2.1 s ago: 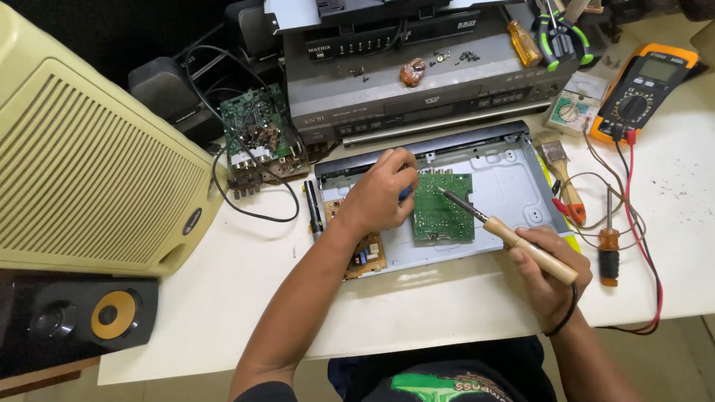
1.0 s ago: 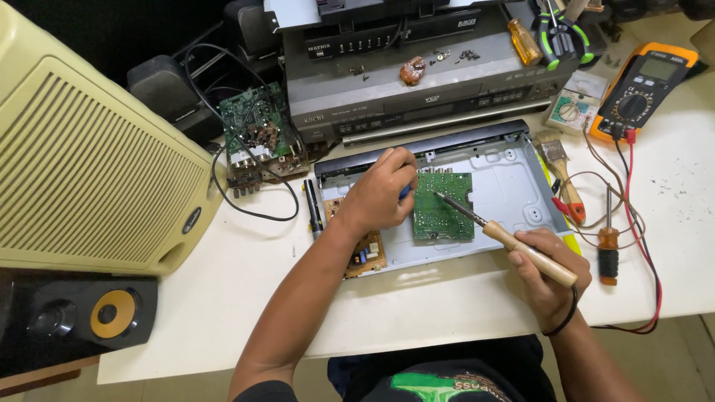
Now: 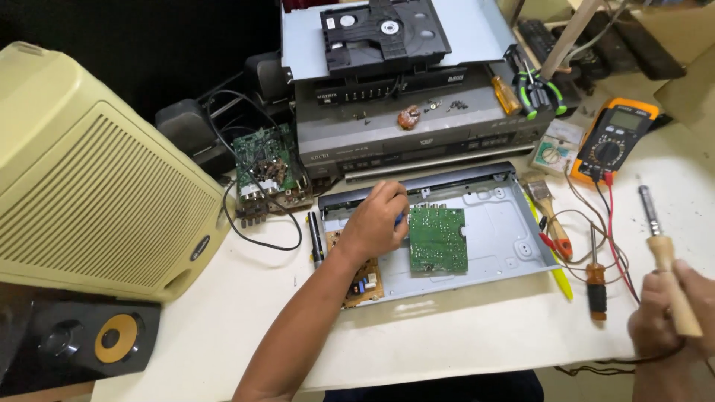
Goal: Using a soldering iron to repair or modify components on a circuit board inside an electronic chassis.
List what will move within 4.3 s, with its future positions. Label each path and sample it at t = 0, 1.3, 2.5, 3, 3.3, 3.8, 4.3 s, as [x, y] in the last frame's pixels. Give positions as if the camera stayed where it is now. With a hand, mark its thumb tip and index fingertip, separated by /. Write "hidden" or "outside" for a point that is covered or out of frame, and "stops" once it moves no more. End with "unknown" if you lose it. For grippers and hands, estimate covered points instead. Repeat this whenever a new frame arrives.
wooden-handled soldering iron: [664, 255] [501, 264] [497, 267] [495, 268] [499, 266] stops
blue solder wire spool: [399, 219] [295, 257] [273, 279] stops
left hand: [404, 217]/[405, 214] [297, 252]/[299, 251] unknown
right hand: [677, 265]/[667, 252] [504, 294]/[515, 276] [499, 297]/[511, 277] [499, 297]/[509, 277] [503, 294]/[514, 276] stops

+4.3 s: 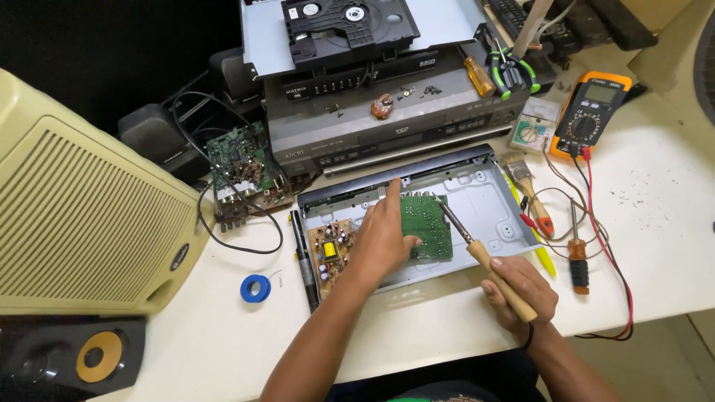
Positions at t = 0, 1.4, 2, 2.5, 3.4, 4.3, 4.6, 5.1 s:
wooden-handled soldering iron: [481, 255] [515, 247] [478, 250] [474, 251] [482, 251] [470, 264] [475, 260] [477, 261]
green circuit board with RCA jacks: [425, 228] [441, 236] [394, 190] [393, 190] [388, 184] [378, 178] stops
left hand: [424, 244]/[397, 179] [429, 231]/[416, 195] [384, 216]/[365, 188] [384, 219]/[359, 184] [376, 225]/[349, 183] [368, 219]/[343, 183] stops
right hand: [486, 282]/[495, 264] [515, 276]/[529, 257] [486, 286]/[500, 259] [483, 285]/[494, 263] [490, 286]/[501, 263] [479, 301]/[492, 278] [484, 296]/[498, 274] [485, 295]/[499, 274]

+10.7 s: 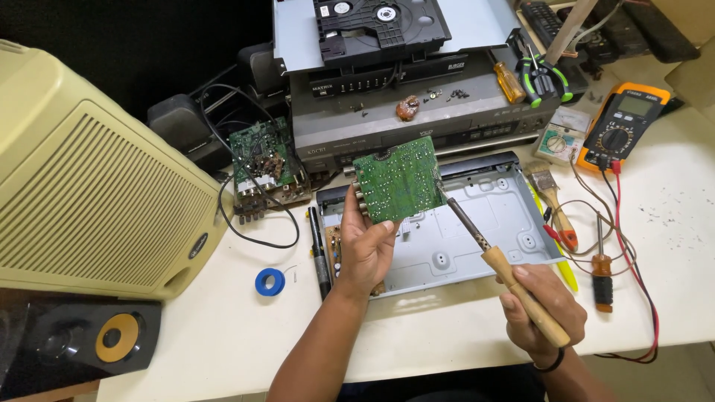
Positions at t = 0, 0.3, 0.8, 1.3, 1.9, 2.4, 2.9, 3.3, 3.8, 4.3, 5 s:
wooden-handled soldering iron: [497, 261] [497, 262] [495, 264] [490, 265] [486, 267] [486, 267] [485, 268] [486, 268] [504, 274] [516, 265] [533, 253]
right hand: [507, 297]/[520, 274] [507, 298]/[521, 275] [502, 297]/[517, 278] [494, 298]/[509, 281] [489, 298]/[501, 284] [489, 297]/[501, 283] [488, 297]/[500, 283] [489, 297]/[502, 283] [512, 305]/[526, 293] unknown

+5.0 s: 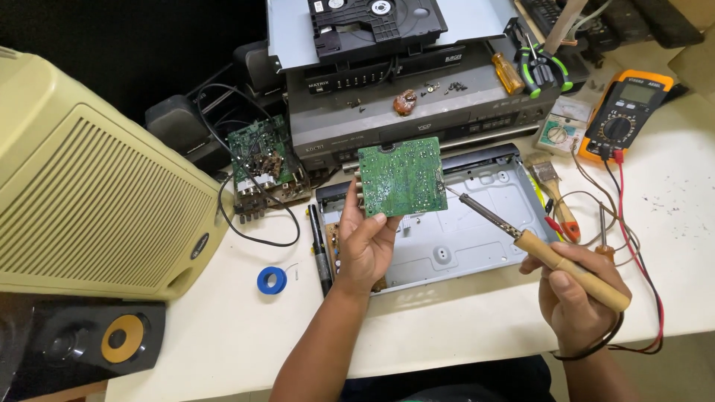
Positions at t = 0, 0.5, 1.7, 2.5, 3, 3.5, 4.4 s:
wooden-handled soldering iron: [533, 246] [525, 245] [519, 251] [517, 251] [524, 256] [518, 252] [517, 252]
right hand: [558, 277]/[559, 247] [545, 274]/[551, 246] [534, 285]/[543, 257] [531, 283]/[541, 257] [537, 290]/[547, 262] [533, 286]/[542, 259] [532, 286]/[541, 259]

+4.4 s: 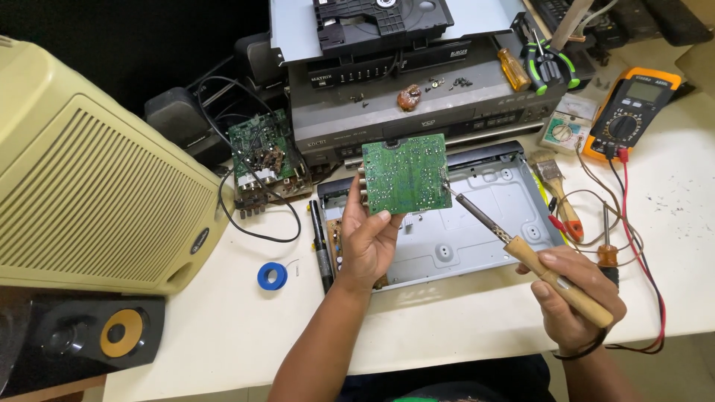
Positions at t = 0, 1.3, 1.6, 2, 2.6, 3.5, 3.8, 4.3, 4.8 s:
wooden-handled soldering iron: [522, 251] [533, 255] [542, 256] [540, 248] [518, 252] [518, 280] [508, 281] [501, 275] [503, 255]
green circuit board with RCA jacks: [406, 175] [406, 176] [404, 178] [410, 182] [412, 181] [406, 178] [408, 181] [416, 188] [421, 206]
left hand: [386, 215]/[362, 173] [384, 215]/[360, 173] [388, 217]/[359, 165] [390, 220]/[363, 170] [394, 221]/[369, 166] [369, 207]/[362, 171] [364, 197]/[366, 170] [376, 212]/[372, 174] [390, 212]/[381, 185]
right hand: [537, 285]/[546, 258] [546, 290]/[557, 263] [559, 293]/[568, 263] [551, 284]/[564, 257] [532, 288]/[543, 257] [539, 315]/[543, 285] [528, 318]/[532, 287] [520, 313]/[527, 280] [515, 294]/[528, 264]

